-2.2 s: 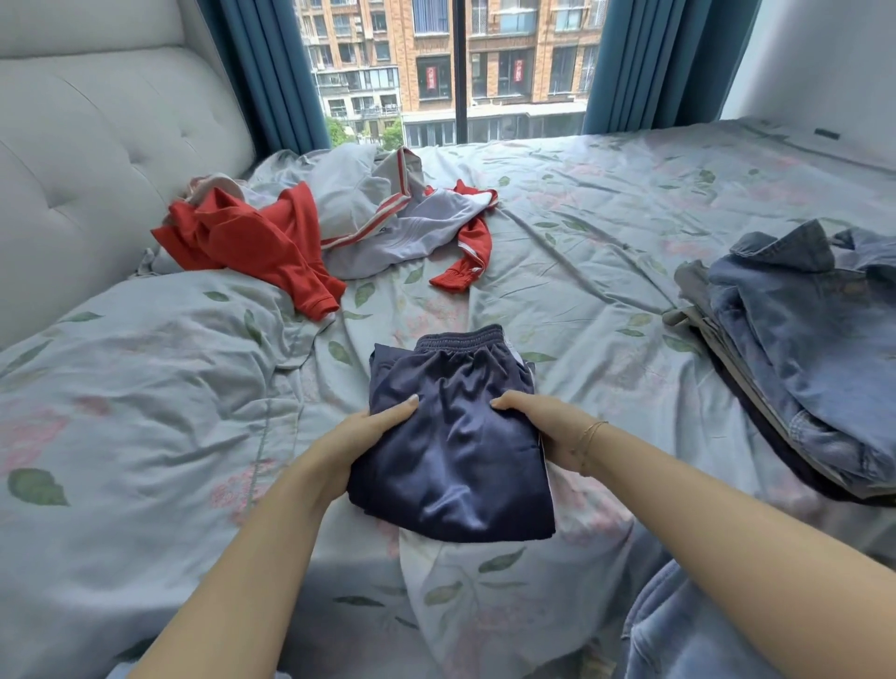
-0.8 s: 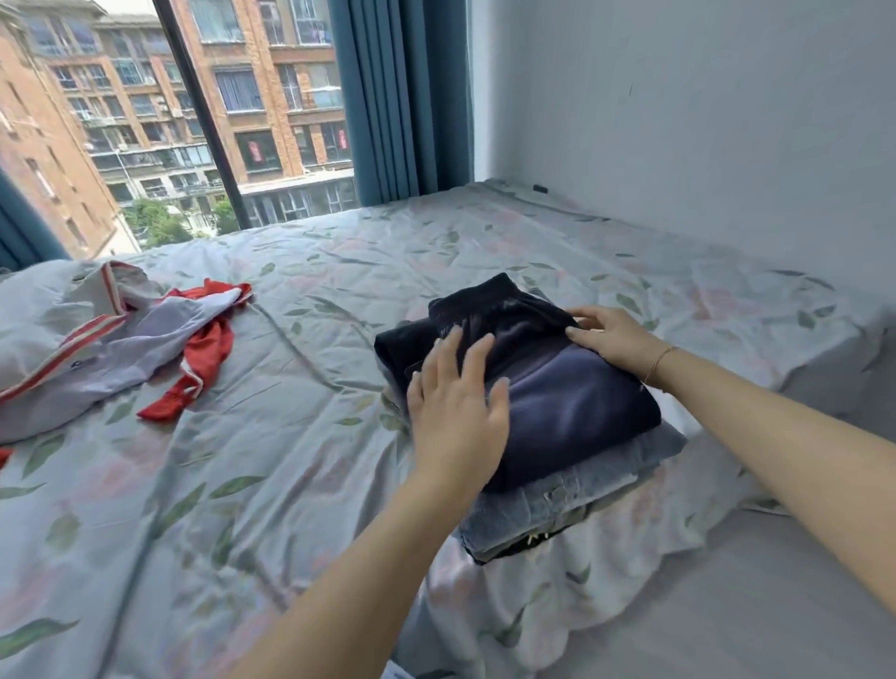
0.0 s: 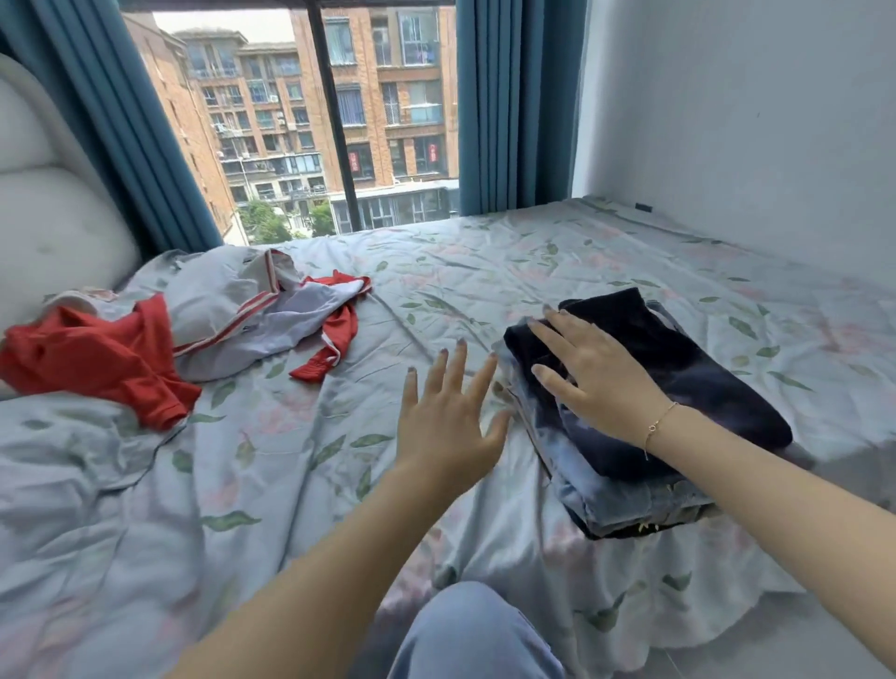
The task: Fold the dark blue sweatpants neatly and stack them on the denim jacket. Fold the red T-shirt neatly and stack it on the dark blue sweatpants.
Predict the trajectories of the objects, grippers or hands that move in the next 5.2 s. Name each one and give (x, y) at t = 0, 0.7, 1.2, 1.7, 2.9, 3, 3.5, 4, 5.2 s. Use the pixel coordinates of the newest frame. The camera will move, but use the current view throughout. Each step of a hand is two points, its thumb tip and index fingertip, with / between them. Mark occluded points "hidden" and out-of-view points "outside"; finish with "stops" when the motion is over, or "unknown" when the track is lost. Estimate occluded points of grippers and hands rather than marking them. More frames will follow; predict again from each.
red collared T-shirt: (105, 361) (105, 361) (99, 362) (78, 347) (158, 468) (147, 503) (175, 506) (200, 502) (86, 196)
left hand: (506, 403)/(492, 343) (117, 522)/(105, 483) (43, 475)/(13, 455) (80, 465)/(77, 434) (199, 559)/(191, 559) (195, 616)/(220, 574) (109, 569)/(141, 510) (187, 509)/(176, 501) unknown
right hand: (536, 365)/(532, 317) (186, 452)/(189, 415) (153, 418)/(166, 419) (156, 339)/(151, 334) (211, 440)/(236, 455) (215, 483)/(231, 483) (130, 615)/(209, 573) (232, 472)/(222, 490) outside

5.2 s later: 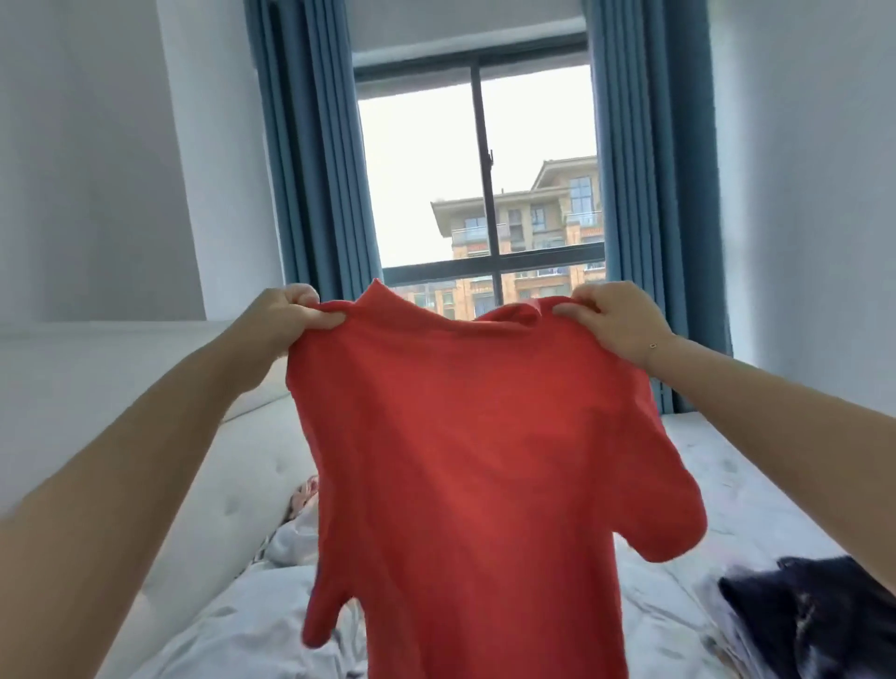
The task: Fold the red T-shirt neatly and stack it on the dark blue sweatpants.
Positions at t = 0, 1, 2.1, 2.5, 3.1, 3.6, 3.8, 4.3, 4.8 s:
red collared T-shirt: (483, 483) (368, 662) outside outside outside outside outside outside (432, 672)
left hand: (350, 323)/(317, 320) (258, 603)/(278, 602) outside/(221, 660) outside outside outside (506, 643)/(511, 634) (523, 596)/(518, 591) (542, 622)/(535, 600)
right hand: (553, 303)/(575, 325) (351, 478)/(351, 486) outside/(328, 667) outside outside outside outside outside outside

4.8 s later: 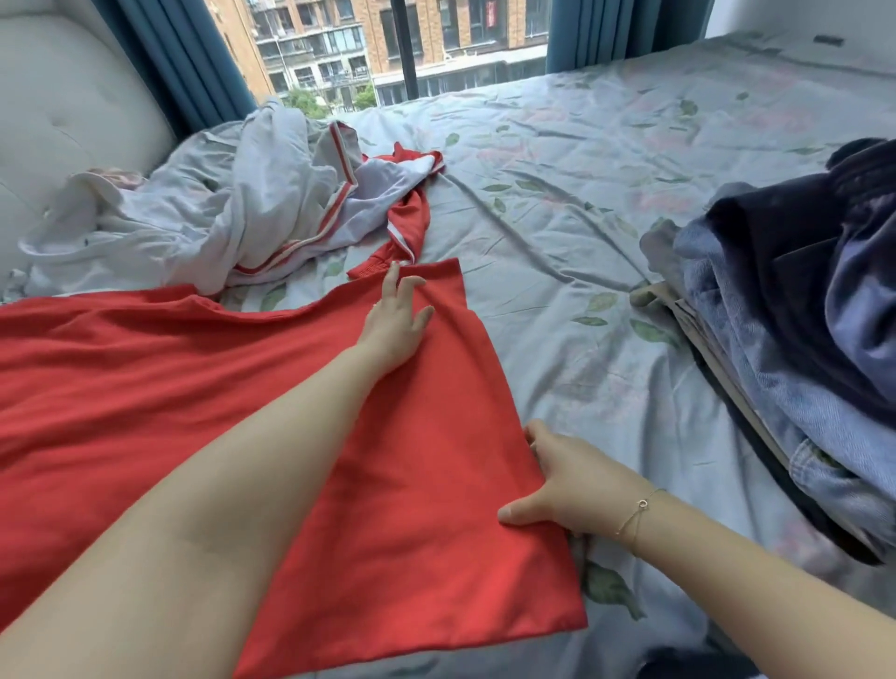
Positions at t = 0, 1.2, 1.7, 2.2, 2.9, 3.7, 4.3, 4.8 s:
red collared T-shirt: (252, 399) (95, 478) (129, 416) (138, 401) (119, 440) (152, 443) (187, 414) (172, 401)
left hand: (429, 312)/(422, 288) (91, 605)/(131, 568) (197, 456)/(163, 474) (224, 454)/(193, 428) (258, 499)/(280, 471) outside outside outside
right hand: (495, 512)/(514, 447) (500, 488)/(505, 490) (475, 398)/(475, 397) (473, 394)/(487, 345) (420, 447)/(422, 391) outside (19, 316)/(18, 328) outside

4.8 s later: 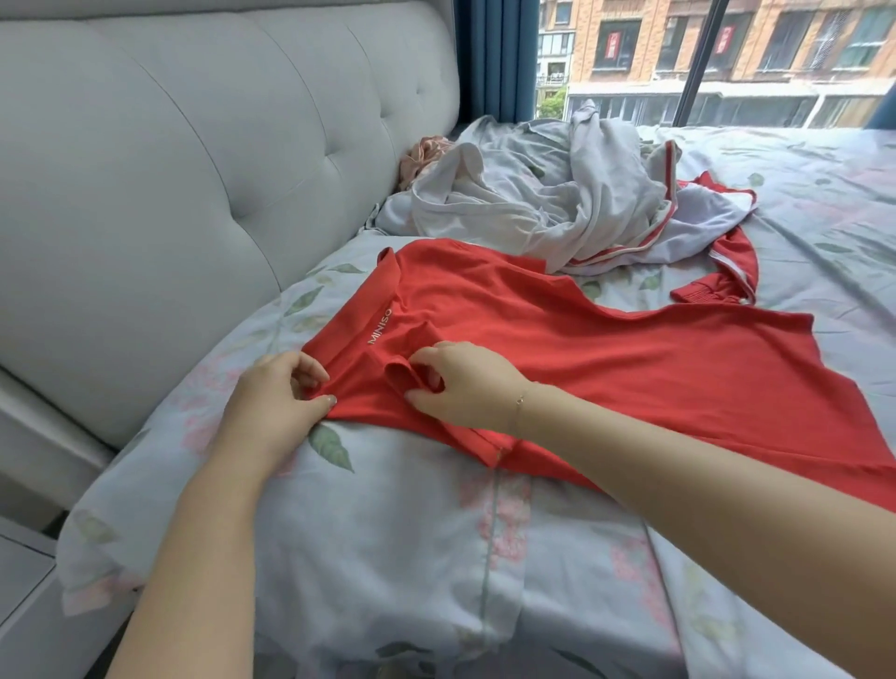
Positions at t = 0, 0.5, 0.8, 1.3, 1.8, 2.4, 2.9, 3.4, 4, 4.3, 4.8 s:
red collared T-shirt: (567, 364) (601, 379) (602, 382) (606, 381) (596, 385) (566, 425) (540, 436) (554, 436) (594, 456) (567, 443) (573, 454)
left hand: (328, 402)/(326, 382) (445, 344)/(425, 342) (434, 326)/(435, 312) (381, 364)/(359, 325) (331, 375)/(314, 334) (272, 460)/(276, 387) (671, 574)/(693, 518) (793, 573)/(806, 523) outside (717, 504)/(700, 452) (553, 366)/(581, 343)
right hand: (403, 386)/(416, 379) (520, 421)/(529, 454) (514, 399)/(513, 392) (512, 435)/(514, 384) (534, 466)/(474, 404) (484, 561)/(444, 494) (873, 471)/(877, 479) (804, 431)/(813, 436) outside (844, 458)/(835, 431) (787, 391)/(780, 349)

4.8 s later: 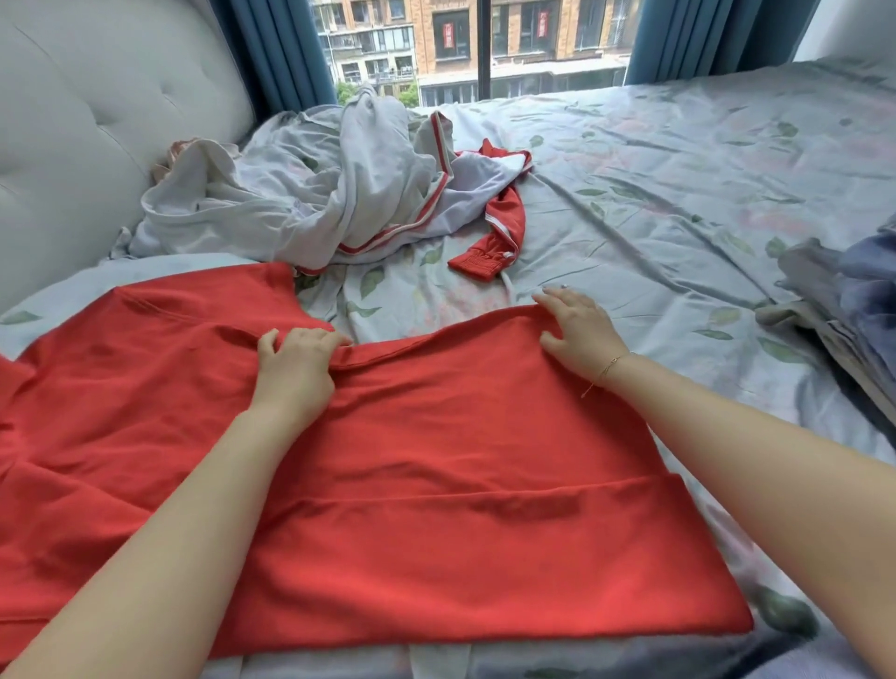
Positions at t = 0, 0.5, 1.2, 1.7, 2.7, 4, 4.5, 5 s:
red collared T-shirt: (343, 462) (326, 476) (316, 511) (322, 513) (262, 497) (244, 521) (230, 505) (234, 498)
left hand: (312, 371)/(346, 337) (302, 352)/(319, 337) (393, 425)/(405, 388) (383, 440)/(420, 415) (239, 361)/(256, 341) (4, 372)/(15, 372) (2, 388)/(28, 358) outside
right hand: (545, 335)/(536, 297) (607, 375)/(593, 361) (637, 462)/(623, 470) (604, 460)/(608, 456) (452, 400)/(442, 373) (57, 529)/(15, 550) (48, 425)/(97, 440) (93, 365)/(128, 359)

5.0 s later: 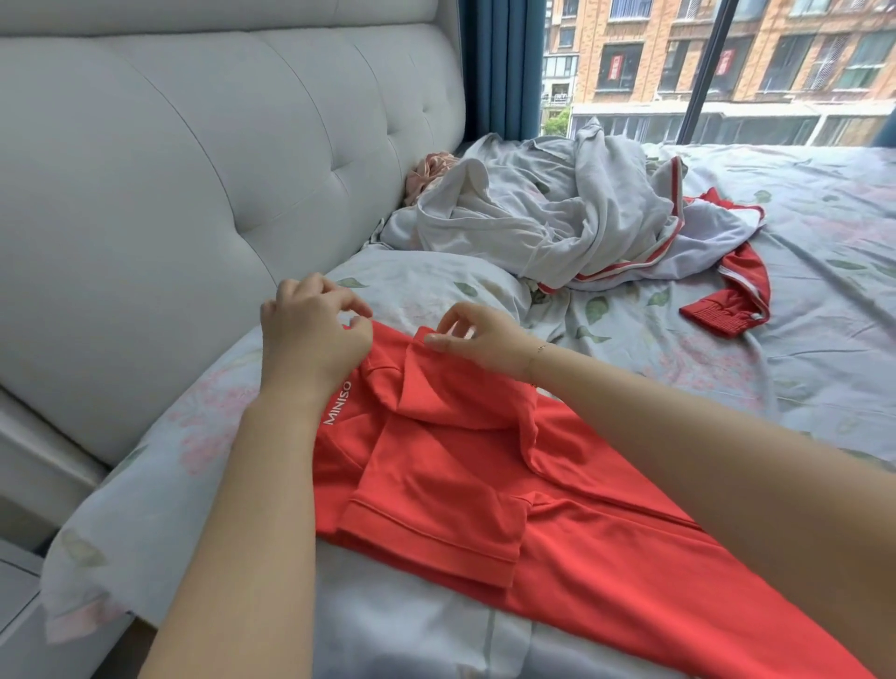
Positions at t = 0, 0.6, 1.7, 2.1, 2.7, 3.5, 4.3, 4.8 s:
red collared T-shirt: (539, 483) (561, 503) (561, 502) (539, 500) (635, 533) (727, 543) (762, 561) (776, 560)
left hand: (357, 314)/(373, 316) (421, 378)/(406, 389) (416, 369)/(417, 344) (355, 446)/(262, 401) (598, 450)/(567, 393) outside (840, 627)/(771, 516) (647, 534)/(593, 504)
right hand: (424, 337)/(441, 338) (527, 447)/(533, 458) (552, 400)/(545, 367) (378, 343)/(380, 323) (571, 277)/(562, 293) (822, 480)/(808, 446) (858, 604)/(815, 507) outside/(877, 587)

